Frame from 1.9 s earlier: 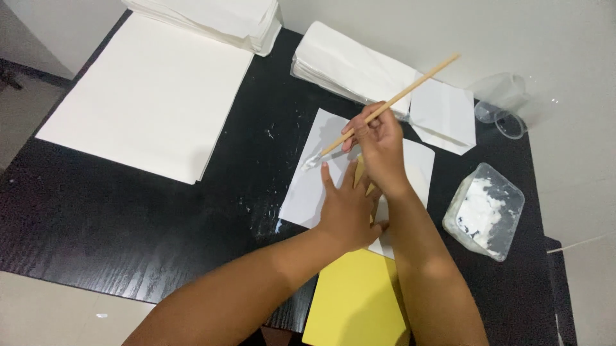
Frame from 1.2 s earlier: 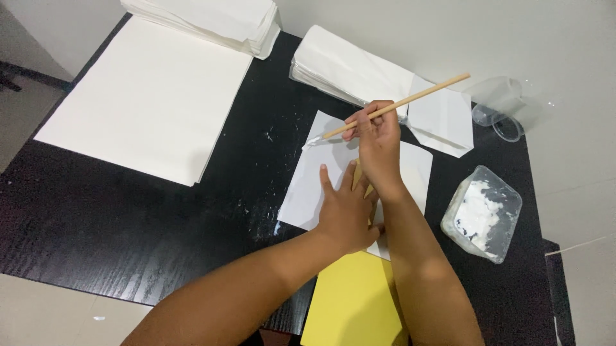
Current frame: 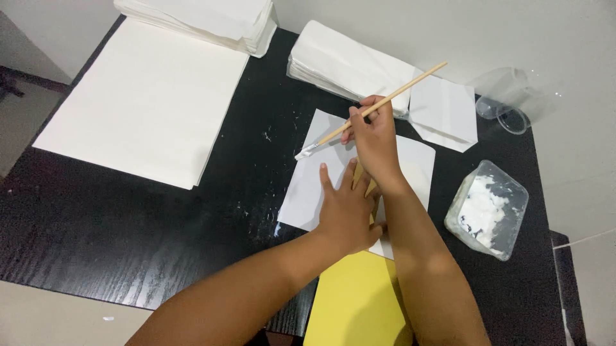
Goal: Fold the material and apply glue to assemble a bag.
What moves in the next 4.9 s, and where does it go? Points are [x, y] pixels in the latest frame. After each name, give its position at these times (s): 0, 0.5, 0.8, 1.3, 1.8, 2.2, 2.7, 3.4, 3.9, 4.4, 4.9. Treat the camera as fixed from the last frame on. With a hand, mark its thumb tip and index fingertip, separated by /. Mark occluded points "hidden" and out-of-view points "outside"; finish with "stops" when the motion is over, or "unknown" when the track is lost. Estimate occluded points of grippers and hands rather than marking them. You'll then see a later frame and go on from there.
wooden glue brush: [372, 110] [379, 110] [383, 107] [391, 107] [391, 107] [394, 111] [390, 108] [392, 103] [393, 108] [393, 108] [398, 107]
right hand: [356, 111]/[361, 103] [372, 104]/[377, 101] [371, 103]/[378, 100] [359, 112]/[365, 104] [361, 110]/[367, 104] [364, 113]/[367, 108] [364, 113]/[365, 106] [366, 108]/[367, 106] [368, 110]/[373, 100] [368, 112]/[372, 103] [373, 106]/[377, 103]

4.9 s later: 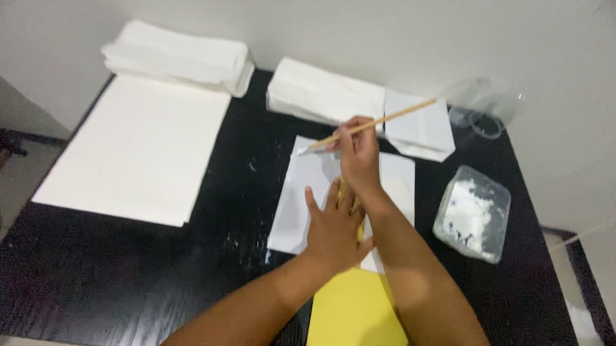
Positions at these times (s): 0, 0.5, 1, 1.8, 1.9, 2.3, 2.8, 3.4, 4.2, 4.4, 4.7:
wooden glue brush: [367, 126] [582, 132] [599, 211] [591, 213] [578, 208] [590, 220] [576, 218] [524, 184] [368, 105] stops
right hand: [344, 128]/[348, 125] [514, 133]/[514, 120] [567, 204]/[559, 194] [559, 204]/[549, 198] [544, 202]/[534, 197] [590, 215]/[578, 208] [578, 214]/[565, 207] [508, 174]/[505, 173] [339, 117]/[346, 104] stops

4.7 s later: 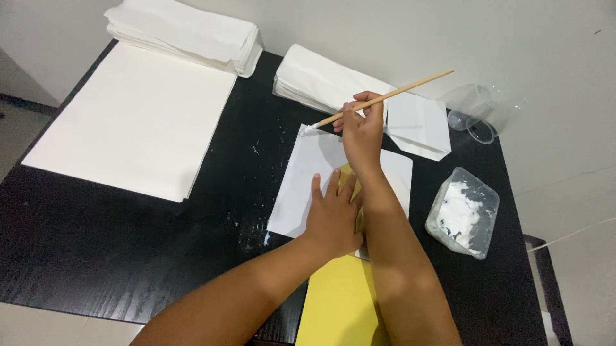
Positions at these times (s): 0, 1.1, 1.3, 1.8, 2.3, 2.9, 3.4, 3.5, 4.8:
wooden glue brush: [377, 100] [376, 104] [377, 105] [378, 106] [377, 107] [378, 106] [378, 105] [376, 105] [455, 92]
left hand: [358, 234]/[363, 190] [357, 235]/[361, 191] [359, 234]/[362, 190] [359, 233]/[361, 191] [360, 233]/[362, 189] [360, 234]/[361, 191] [358, 231]/[360, 189] [359, 232]/[360, 189] [378, 232]/[369, 191]
right hand: [349, 106]/[357, 97] [345, 109]/[353, 103] [349, 109]/[358, 103] [349, 106]/[356, 101] [348, 107]/[356, 102] [346, 109]/[353, 101] [350, 105]/[357, 101] [347, 107]/[355, 103] [415, 108]/[432, 74]

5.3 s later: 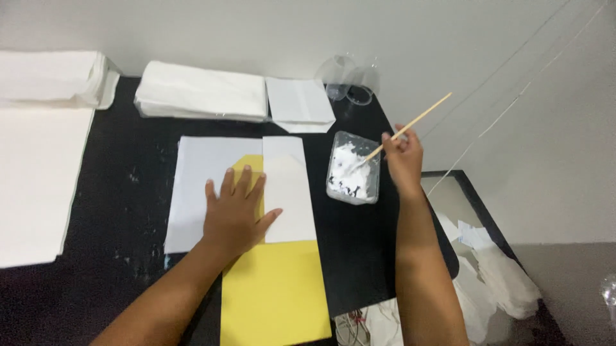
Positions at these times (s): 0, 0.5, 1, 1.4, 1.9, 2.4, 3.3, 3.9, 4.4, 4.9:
wooden glue brush: [400, 133] [385, 136] stops
white paper sheet: [242, 190] [242, 190] [242, 190] [242, 190] [252, 187] [250, 184] [252, 180] [254, 183] [255, 185] [274, 185]
left hand: [279, 212]/[263, 178] [280, 209]/[266, 175] [281, 206]/[266, 170] [275, 205]/[267, 172] [241, 151]/[227, 132] [220, 144]/[213, 123] [204, 172]/[186, 137] [200, 200]/[179, 158] [222, 232]/[146, 197] [245, 228]/[188, 187]
right hand: [384, 135]/[397, 126] [371, 142]/[376, 141] [331, 148]/[334, 134] [274, 188]/[278, 166] [278, 186]/[281, 165] [280, 190]/[283, 168] [277, 185]/[281, 165] [278, 185]/[281, 167] stops

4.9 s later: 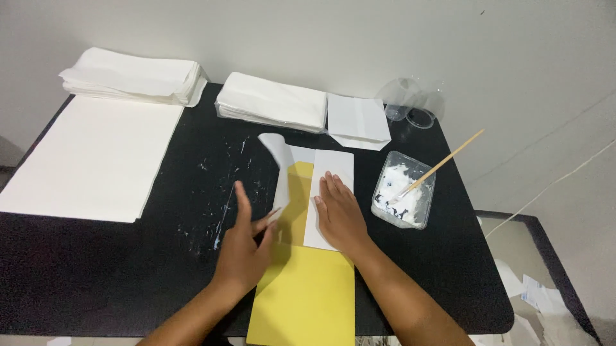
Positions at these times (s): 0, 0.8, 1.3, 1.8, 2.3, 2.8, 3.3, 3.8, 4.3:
left hand: [275, 230]/[234, 184] [292, 236]/[280, 195] [269, 223]/[241, 189] [292, 235]/[283, 192] [304, 260]/[309, 220] [303, 240]/[307, 220] [316, 200]/[314, 181] [323, 169]/[316, 153] [316, 255]/[309, 218]
right hand: [317, 199]/[321, 179] [327, 193]/[321, 176] [322, 192]/[320, 175] [326, 193]/[322, 176] stops

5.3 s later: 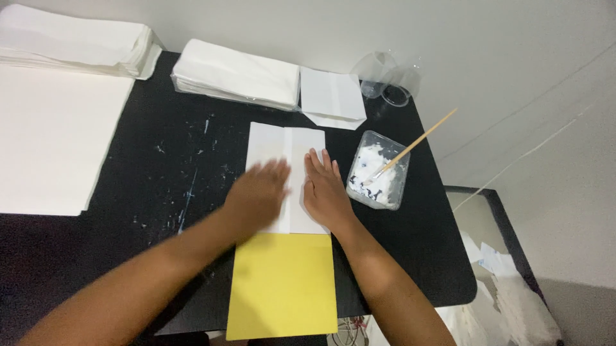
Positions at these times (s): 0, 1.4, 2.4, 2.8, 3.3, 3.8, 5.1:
white paper sheet: [287, 178] [278, 170] stops
yellow cardboard template: [284, 239] [276, 229] [273, 226] stops
left hand: [286, 190]/[288, 169] [261, 165]/[253, 145] [271, 157]/[272, 150] [266, 153]/[256, 137] [283, 178]/[279, 148] [209, 213]/[189, 176] [243, 225]/[226, 194]
right hand: [310, 181]/[307, 156] [299, 157]/[302, 143] [300, 154]/[302, 141] [300, 152]/[307, 143] stops

